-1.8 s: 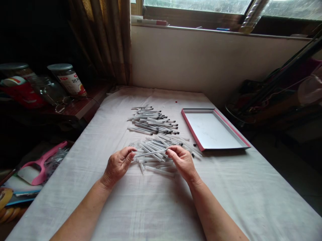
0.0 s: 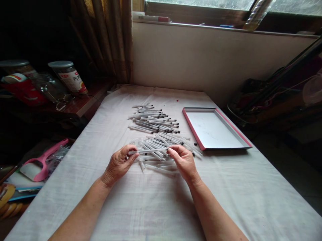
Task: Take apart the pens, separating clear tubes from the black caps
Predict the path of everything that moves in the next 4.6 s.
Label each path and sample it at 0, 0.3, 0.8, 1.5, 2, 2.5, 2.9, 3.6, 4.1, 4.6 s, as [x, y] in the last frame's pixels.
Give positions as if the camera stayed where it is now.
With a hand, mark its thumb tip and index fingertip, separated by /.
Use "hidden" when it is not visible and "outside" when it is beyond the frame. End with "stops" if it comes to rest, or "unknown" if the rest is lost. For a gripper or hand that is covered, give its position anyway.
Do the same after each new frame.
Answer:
clear pen tube: [151, 151] [151, 151] [144, 146] [151, 152] [163, 147] [154, 154] [154, 155] hidden hidden hidden
clear pen tube: hidden hidden hidden hidden hidden hidden hidden hidden [142, 131] [139, 138]
left hand: [137, 154]/[136, 151] [137, 154]/[136, 151] [132, 150]/[131, 153] [136, 154]/[136, 156] [123, 145]/[121, 146] [140, 156]/[141, 154] [137, 151]/[131, 164] [132, 148]/[133, 147] [129, 146]/[131, 146] [128, 145]/[124, 134]
right hand: [168, 150]/[167, 152] [168, 150]/[167, 151] [173, 149]/[171, 149] [170, 151]/[167, 153] [179, 147]/[177, 150] [169, 151]/[169, 161] [174, 149]/[171, 155] [179, 144]/[177, 142] [152, 133]/[153, 133] [152, 139]/[151, 139]

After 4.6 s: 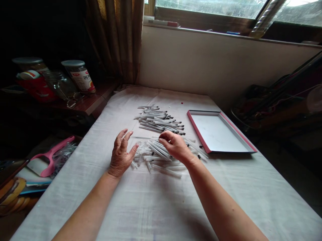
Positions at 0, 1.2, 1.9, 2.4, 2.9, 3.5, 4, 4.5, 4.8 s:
clear pen tube: [147, 138] [161, 151] [160, 150] [160, 150] [160, 150] [160, 151] [157, 149] [161, 154] [160, 153]
left hand: [136, 144]/[133, 133] [147, 153]/[147, 151] [146, 152]/[144, 148] [145, 151]/[143, 146] [144, 150]/[143, 149] [147, 153]/[146, 149] [144, 149]/[142, 152] [146, 152]/[146, 155] [144, 151]/[143, 153]
right hand: [160, 139]/[158, 139] [177, 149]/[175, 150] [179, 149]/[176, 151] [178, 149]/[176, 152] [178, 149]/[176, 152] [177, 150]/[175, 151] [187, 151]/[183, 149] [178, 153]/[175, 153] [179, 153]/[177, 154]

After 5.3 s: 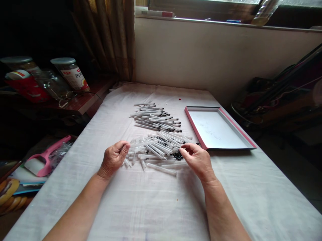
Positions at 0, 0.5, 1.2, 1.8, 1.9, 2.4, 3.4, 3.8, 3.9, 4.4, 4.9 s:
clear pen tube: [169, 147] [156, 155] [157, 154] hidden hidden hidden hidden hidden hidden hidden hidden
clear pen tube: hidden hidden hidden hidden hidden [147, 128] [147, 140] [149, 149] [151, 150] stops
left hand: [129, 146]/[129, 148] [141, 154]/[142, 153] [141, 152]/[139, 158] [137, 149]/[135, 147] [138, 150]/[136, 147] [131, 145]/[132, 145] [132, 146]/[131, 135] [134, 148]/[135, 144] [135, 150]/[136, 148] [134, 149]/[128, 161] [138, 150]/[137, 150]
right hand: [180, 148]/[181, 149] [172, 148]/[171, 162] [173, 152]/[171, 158] [175, 149]/[172, 147] [174, 149]/[171, 147] [166, 130]/[164, 130] [163, 145]/[162, 147] [169, 151]/[168, 157] [171, 150]/[170, 157] [171, 151]/[169, 150] [171, 150]/[169, 152]

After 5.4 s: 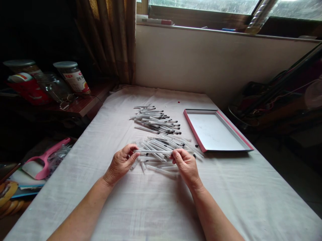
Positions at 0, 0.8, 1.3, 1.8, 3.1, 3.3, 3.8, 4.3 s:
clear pen tube: [153, 152] [154, 152] [154, 153] [150, 148] [166, 148] [164, 148] [158, 156] [175, 148]
left hand: [138, 153]/[137, 151] [139, 154]/[139, 151] [140, 155]/[140, 150] [136, 150]/[136, 151] [131, 148]/[131, 148] [137, 151]/[137, 151] [146, 158]/[147, 156] [129, 143]/[129, 148]
right hand: [172, 151]/[171, 156] [173, 150]/[171, 155] [172, 151]/[170, 155] [179, 150]/[177, 148] [183, 147]/[181, 147] [180, 149]/[178, 153] [173, 151]/[172, 163] [196, 145]/[191, 147]

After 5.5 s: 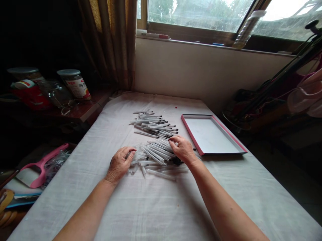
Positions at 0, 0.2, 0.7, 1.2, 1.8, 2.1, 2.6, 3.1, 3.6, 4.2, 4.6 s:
clear pen tube: [146, 135] [146, 135] [146, 135] [150, 143] [158, 155] stops
left hand: [134, 152]/[136, 151] [133, 152]/[136, 152] [133, 152]/[136, 152] [133, 151]/[132, 144] [142, 159]/[143, 155] [142, 158]/[143, 155] [140, 158]/[140, 158] [141, 159]/[141, 158] [142, 159]/[141, 156] stops
right hand: [170, 141]/[167, 141] [161, 137]/[159, 138] [158, 136]/[156, 137] [163, 140]/[161, 141] [174, 151]/[172, 152] [173, 152]/[171, 157] [172, 154]/[170, 154] stops

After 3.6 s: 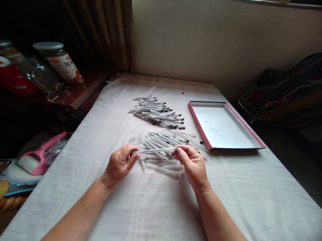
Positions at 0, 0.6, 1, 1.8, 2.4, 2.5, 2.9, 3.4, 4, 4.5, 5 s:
clear pen tube: [156, 151] [156, 150] [157, 151] [153, 146] [157, 152] [158, 153] [164, 151] [171, 146] [160, 155] [157, 157] hidden
left hand: [139, 154]/[139, 150] [139, 154]/[140, 149] [139, 154]/[140, 149] [136, 151]/[137, 153] [138, 153]/[139, 155] [138, 154]/[140, 156] [135, 151]/[136, 152] [128, 146]/[130, 147] [146, 160]/[148, 155] [145, 159]/[146, 155] [131, 145]/[133, 141]
right hand: [178, 148]/[174, 149] [178, 148]/[175, 149] [177, 148]/[174, 149] [188, 144]/[186, 143] [182, 148]/[178, 145] [179, 149]/[175, 146] [185, 147]/[183, 149] [187, 145]/[186, 145] [173, 152]/[173, 167] [169, 152]/[172, 165] [179, 144]/[179, 146]

